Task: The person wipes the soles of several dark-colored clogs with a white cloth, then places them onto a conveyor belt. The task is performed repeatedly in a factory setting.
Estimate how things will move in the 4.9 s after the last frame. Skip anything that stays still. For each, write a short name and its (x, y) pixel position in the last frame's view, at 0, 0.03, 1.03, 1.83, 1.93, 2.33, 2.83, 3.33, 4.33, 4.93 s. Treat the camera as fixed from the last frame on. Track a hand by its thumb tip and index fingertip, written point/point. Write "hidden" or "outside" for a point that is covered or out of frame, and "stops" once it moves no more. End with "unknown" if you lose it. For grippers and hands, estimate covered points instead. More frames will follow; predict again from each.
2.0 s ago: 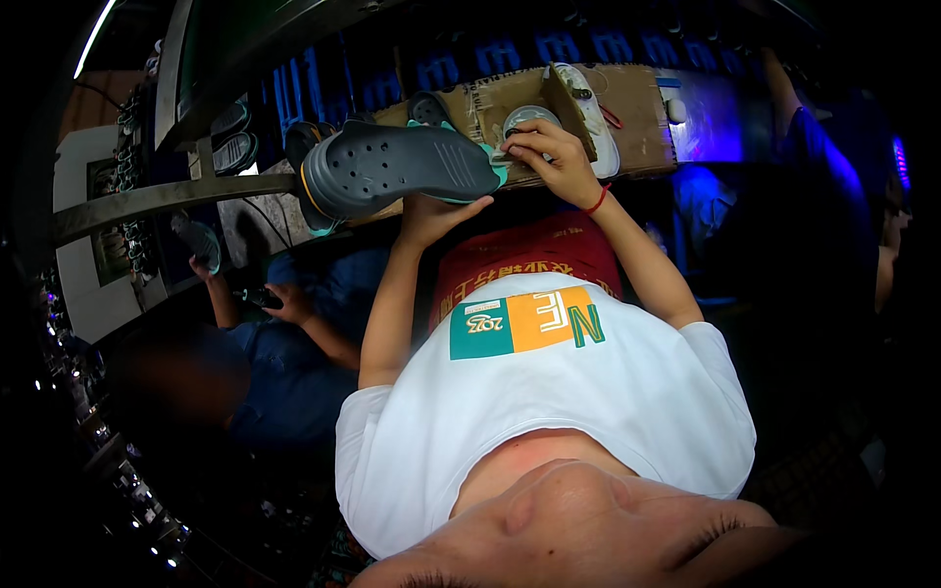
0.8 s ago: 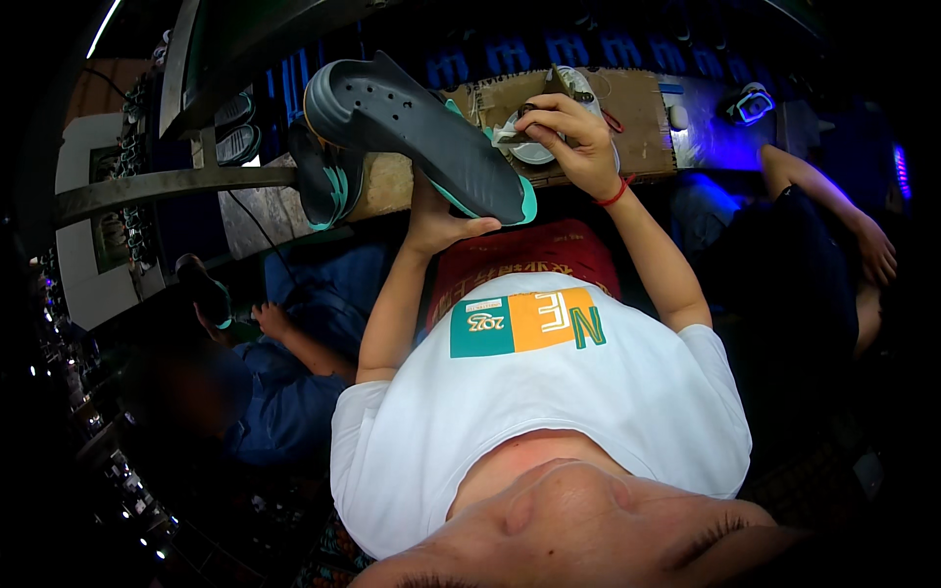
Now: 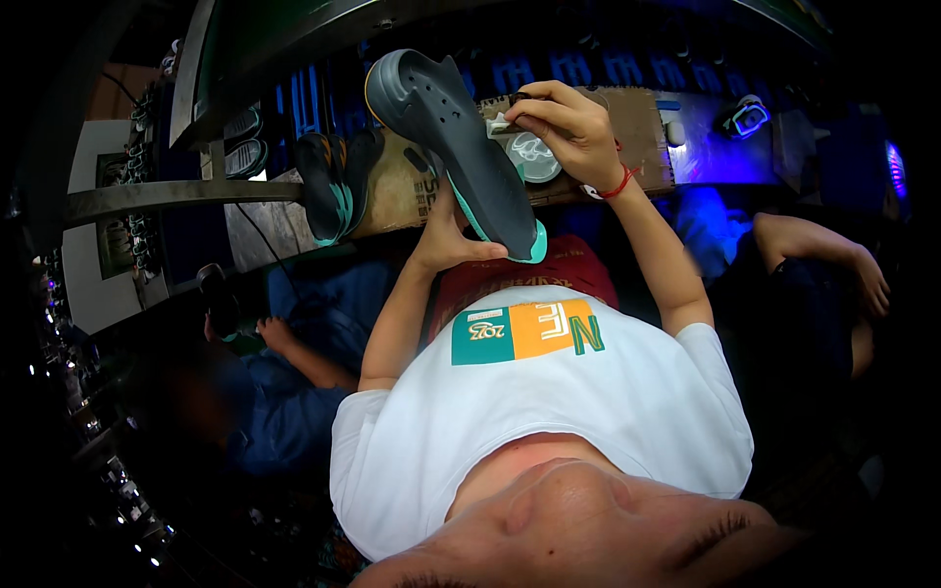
small white wiping cloth: (498, 125) (497, 122) (658, 166) (529, 160) (524, 155) (523, 155) (526, 161) (504, 182) (501, 194) (489, 211)
dark gray clog with teal heel: (459, 151) (459, 150) outside hidden hidden hidden hidden hidden hidden hidden
dark gray clog with teal heel: (428, 159) (428, 159) (428, 159) (428, 159) (428, 159) (451, 161) (435, 166) (442, 132) (428, 173) (408, 188)
left hand: (505, 255)/(473, 155) (504, 255)/(473, 155) outside (456, 202)/(428, 189) (456, 202)/(428, 189) (461, 202)/(432, 189) (412, 190)/(440, 172) (483, 224)/(455, 157) (494, 226)/(426, 142) (492, 203)/(434, 146)
right hand: (527, 121)/(519, 112) (526, 120)/(517, 111) (687, 172)/(680, 163) (530, 164)/(525, 159) (530, 160)/(525, 155) (526, 160)/(523, 155) (533, 160)/(529, 155) (520, 178)/(513, 169) (528, 185)/(518, 182) (513, 205)/(502, 202)

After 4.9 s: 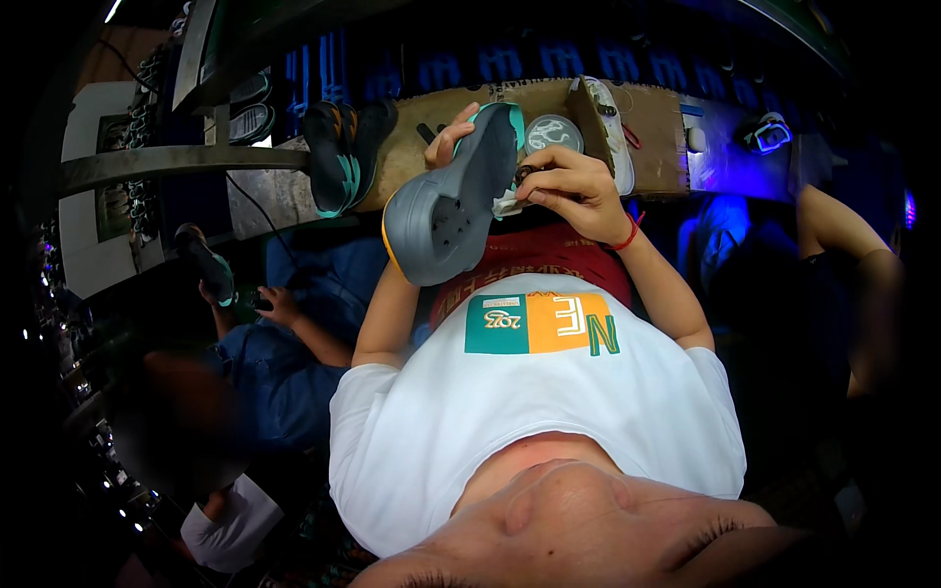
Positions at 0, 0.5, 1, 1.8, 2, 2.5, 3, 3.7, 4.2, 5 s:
small white wiping cloth: (507, 201) (650, 170) (610, 191) (536, 218) (534, 222) (531, 223) (526, 217) (522, 224) (528, 226) (529, 227)
dark gray clog with teal heel: (456, 194) (453, 1) hidden hidden hidden hidden hidden hidden hidden hidden
dark gray clog with teal heel: hidden (293, 175) (293, 175) (302, 152) (299, 151) (301, 132) (408, 117) (489, 125) (467, 118) (455, 140)
dark gray clog with teal heel: (324, 159) (324, 159) (324, 159) (319, 149) (315, 149) (315, 133) (429, 121) (442, 114) (457, 162) (457, 162)
dark gray clog with teal heel: (346, 157) (346, 157) (346, 157) (332, 142) (329, 144) (331, 128) (454, 123) (465, 176) (488, 145) (488, 145)
left hand: (510, 192)/(458, 128) (581, 39)/outside (549, 76)/(508, 33) (313, 186)/(326, 202) (318, 174)/(295, 194) (336, 157)/(308, 154) (446, 165)/(424, 146) (468, 152)/(448, 133) (432, 145)/(424, 146) (448, 159)/(429, 152)
right hand: (532, 198)/(522, 193) (674, 176)/(669, 167) (637, 189)/(628, 182) (558, 207)/(549, 204) (556, 211)/(547, 208) (553, 213)/(544, 211) (545, 207)/(537, 204) (541, 215)/(534, 211) stops

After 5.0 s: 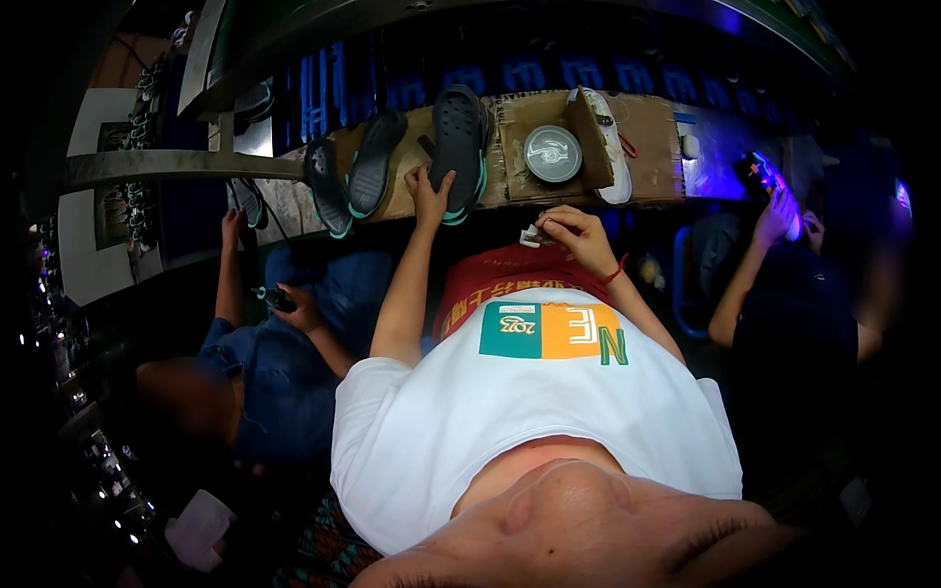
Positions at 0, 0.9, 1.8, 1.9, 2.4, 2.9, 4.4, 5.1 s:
small white wiping cloth: (531, 235) (522, 235) (524, 237) (524, 239) (525, 237) (538, 166) (514, 179) (522, 177)
dark gray clog with teal heel: (457, 150) (466, 154) (458, 159) (458, 159) (458, 159) (458, 159) (426, 198) (420, 193)
dark gray clog with teal heel: (375, 163) (375, 163) (378, 159) (375, 161) (412, 173) (412, 167) (428, 176) (428, 176)
left hand: (449, 171)/(430, 164) (471, 169)/(460, 164) (376, 190)/(368, 210) (366, 201)/(364, 222) (411, 204)/(407, 199) (431, 193)/(407, 180) (504, 217)/(488, 158) (509, 233)/(473, 148)
right hand: (546, 227)/(539, 223) (538, 226)/(530, 223) (537, 228)/(530, 225) (538, 230)/(532, 228) (540, 227)/(533, 224) (544, 168)/(540, 162) (532, 179)/(525, 170) (543, 176)/(535, 166)

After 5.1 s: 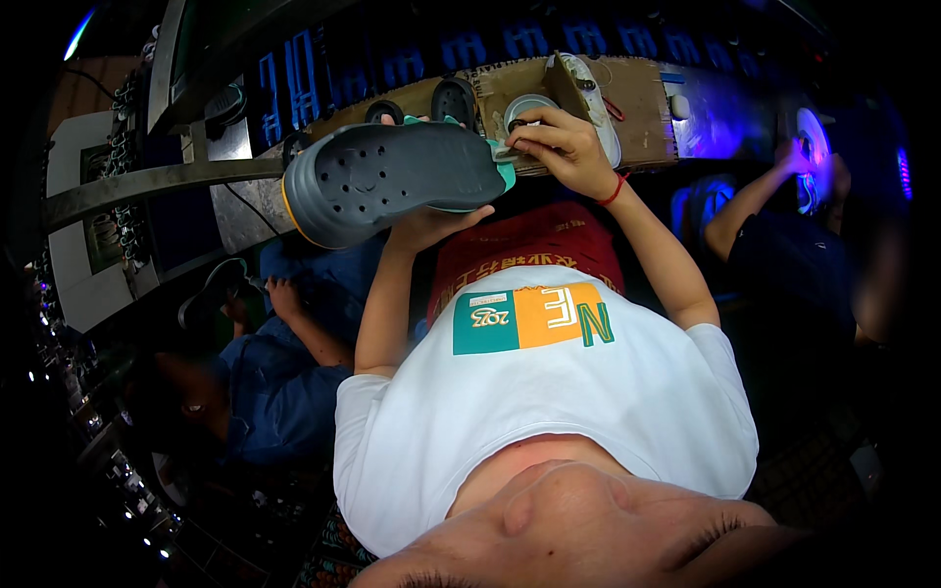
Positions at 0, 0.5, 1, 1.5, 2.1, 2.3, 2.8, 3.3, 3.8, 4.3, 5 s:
small white wiping cloth: (501, 151) (495, 127) (497, 117) (490, 107) (601, 125) (556, 157) (527, 131) (525, 131) (524, 134) (504, 161) (510, 135)
dark gray clog with teal heel: (394, 179) (415, 134) (431, 129) (444, 127) hidden hidden hidden hidden hidden hidden hidden
dark gray clog with teal heel: (453, 103) (453, 103) (453, 103) (453, 103) (453, 103) (453, 103) (453, 103) (460, 155) (411, 148) (422, 195) (418, 146)
left hand: (493, 211)/(444, 127) (487, 222)/(437, 128) (487, 225)/(442, 122) (493, 227)/(462, 124) outside (473, 95)/(434, 60) (437, 190)/(415, 168) (445, 184)/(460, 175) (483, 200)/(468, 158) (499, 204)/(472, 129) (503, 225)/(467, 145)
right hand: (524, 149)/(513, 139) (522, 123)/(514, 113) (525, 116)/(514, 108) (525, 103)/(513, 93) (633, 127)/(624, 118) (581, 151)/(574, 143) (531, 136)/(525, 131) (527, 132)/(524, 127) (533, 134)/(529, 128) (525, 159)/(516, 152) (537, 132)/(528, 122)

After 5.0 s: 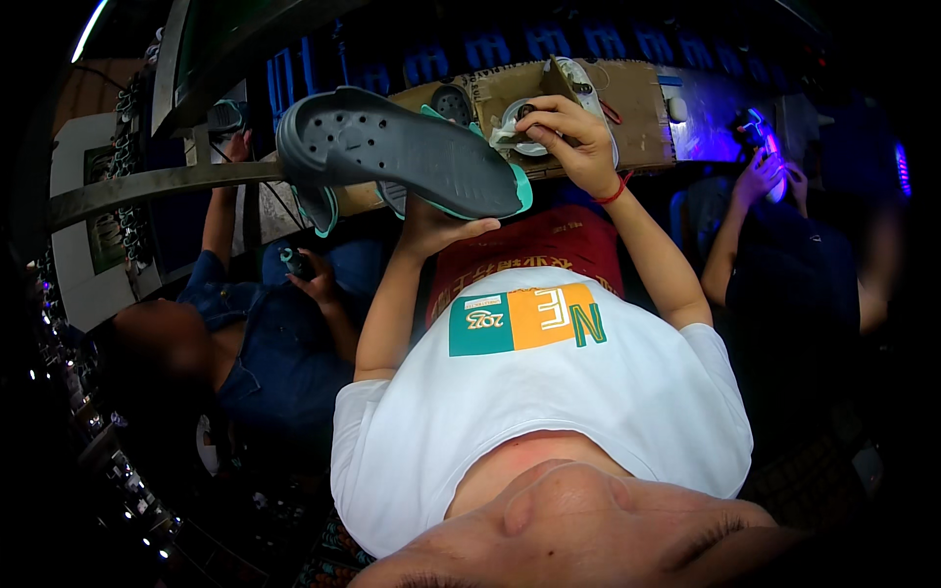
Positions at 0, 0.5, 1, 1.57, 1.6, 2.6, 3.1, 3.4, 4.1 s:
small white wiping cloth: (504, 138) (496, 142) (476, 100) (607, 106) (600, 115) (523, 134) (529, 140) (499, 148) (502, 152)
dark gray clog with teal heel: (403, 151) (409, 144) (425, 150) hidden hidden hidden hidden hidden hidden
dark gray clog with teal heel: (391, 194) (391, 194) (391, 194) (391, 194) (391, 194) (385, 172) (394, 149) (397, 153) (394, 182)
left hand: (498, 227)/(462, 149) (493, 230)/(453, 144) (499, 243)/(461, 142) outside outside (370, 195)/(395, 177) (445, 188)/(416, 145) (478, 203)/(451, 138) (487, 210)/(456, 138)
right hand: (530, 135)/(521, 125) (526, 137)/(513, 129) (513, 103)/(497, 95) (640, 111)/(631, 102) (632, 116)/(624, 108) (526, 137)/(521, 133) (533, 138)/(528, 134) (522, 145)/(513, 136) (526, 152)/(515, 145)

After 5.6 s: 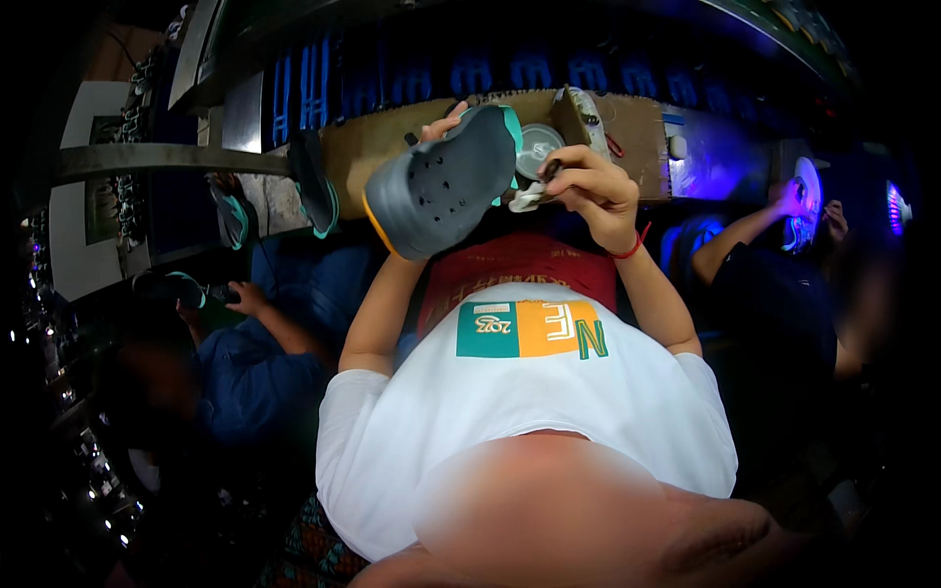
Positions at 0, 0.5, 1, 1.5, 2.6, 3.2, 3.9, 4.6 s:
small white wiping cloth: (526, 197) (618, 181) (527, 171) (529, 158) (511, 175) (516, 160) (512, 146) (562, 118)
dark gray clog with teal heel: (466, 154) (466, 154) (466, 154) (455, 165) (462, 181) (450, 153) (477, 144) (511, 92)
left hand: (509, 184)/(471, 115) outside (442, 208)/(424, 186) (430, 174)/(462, 172) (495, 208)/(473, 145) (494, 242)/(481, 170) (498, 241)/(470, 145) (512, 209)/(495, 119)
right hand: (564, 189)/(555, 185) (647, 184)/(640, 176) (537, 175)/(534, 167) (529, 159)/(528, 154) (531, 174)/(523, 166) (539, 156)/(532, 148) (539, 146)/(531, 137) (593, 127)/(588, 115)

